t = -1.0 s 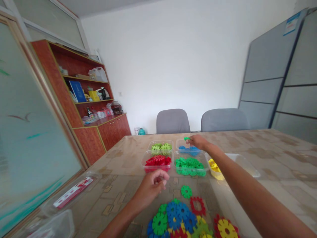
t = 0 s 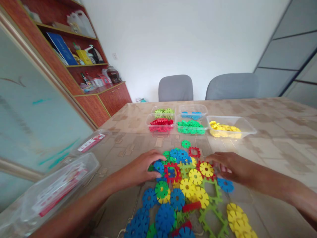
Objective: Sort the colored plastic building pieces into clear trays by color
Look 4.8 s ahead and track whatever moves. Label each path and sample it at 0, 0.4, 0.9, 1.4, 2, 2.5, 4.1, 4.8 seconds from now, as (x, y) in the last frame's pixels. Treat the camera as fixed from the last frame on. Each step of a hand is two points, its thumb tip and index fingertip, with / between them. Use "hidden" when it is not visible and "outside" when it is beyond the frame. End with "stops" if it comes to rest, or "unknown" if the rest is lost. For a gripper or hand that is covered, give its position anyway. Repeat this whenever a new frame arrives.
lime green square piece: (186, 169) (186, 169) (186, 169) (189, 170) (178, 154) (176, 157) (183, 165) (190, 160)
lime green square frame: (212, 190) (212, 190) (212, 190) (212, 190) (212, 190) hidden (208, 170) (199, 163)
left hand: (162, 176)/(167, 161) (138, 223)/(152, 175) (172, 172)/(178, 165) (189, 178)/(190, 166) (175, 149)/(179, 148) (174, 151)/(179, 151) (184, 181)/(189, 159) (196, 173)/(194, 160)
right hand: (217, 170)/(205, 165) (227, 223)/(203, 190) (198, 179)/(192, 171) (217, 168)/(212, 167) (222, 203)/(200, 179) (206, 181)/(198, 176) (211, 172)/(214, 181) (209, 163)/(206, 175)

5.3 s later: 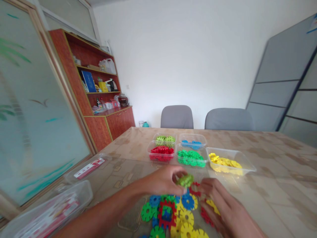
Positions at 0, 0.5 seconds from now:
right hand: (206, 202)/(196, 201) (205, 195)/(195, 190)

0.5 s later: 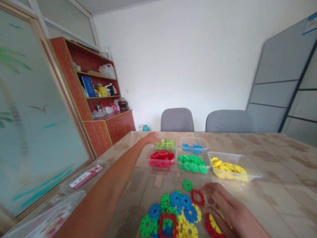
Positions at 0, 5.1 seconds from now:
right hand: (209, 206)/(199, 201) outside

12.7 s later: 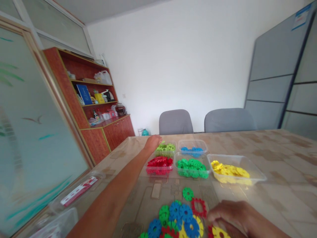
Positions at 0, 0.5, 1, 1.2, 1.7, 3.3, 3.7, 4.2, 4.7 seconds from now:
red bar piece: hidden hidden hidden hidden outside hidden (151, 180) hidden hidden
red toothed frame: (169, 234) (169, 234) (169, 234) (169, 234) (169, 234) (169, 234) outside outside (181, 197)
left hand: (164, 143)/(163, 140) (166, 146)/(165, 143) (169, 147)/(169, 144) (167, 146)/(166, 143) (159, 177)/(162, 178) unknown

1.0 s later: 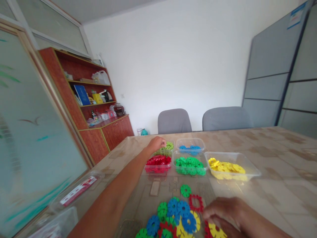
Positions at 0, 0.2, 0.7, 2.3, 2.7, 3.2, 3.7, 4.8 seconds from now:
red bar piece: hidden hidden outside hidden (149, 178) hidden hidden hidden
red toothed frame: (167, 231) (167, 231) (167, 231) (167, 231) outside outside (178, 193) hidden
left hand: (167, 145)/(167, 143) (165, 145)/(165, 142) (157, 175)/(160, 176) unknown
right hand: (208, 222)/(206, 236) (210, 219)/(207, 232) (217, 231)/outside outside (181, 231)/(175, 231) (187, 232)/(177, 227) (179, 187)/(177, 188) (203, 197)/(200, 198)

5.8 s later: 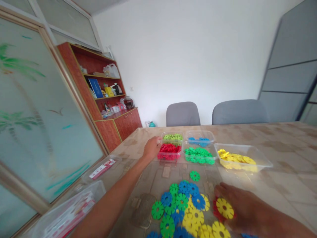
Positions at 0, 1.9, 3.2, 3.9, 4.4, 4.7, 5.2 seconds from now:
blue snowflake disc: hidden hidden (199, 227) (227, 207) (228, 202) (200, 195) (200, 197)
bunch of blue snowflake discs: hidden hidden outside outside outside (172, 209) (177, 192)
right hand: (230, 218)/(217, 203) (226, 208)/(225, 208) (195, 226)/(196, 235) (218, 197)/(226, 211) (231, 207)/(222, 203) (204, 199)/(195, 191) (202, 199)/(204, 192)

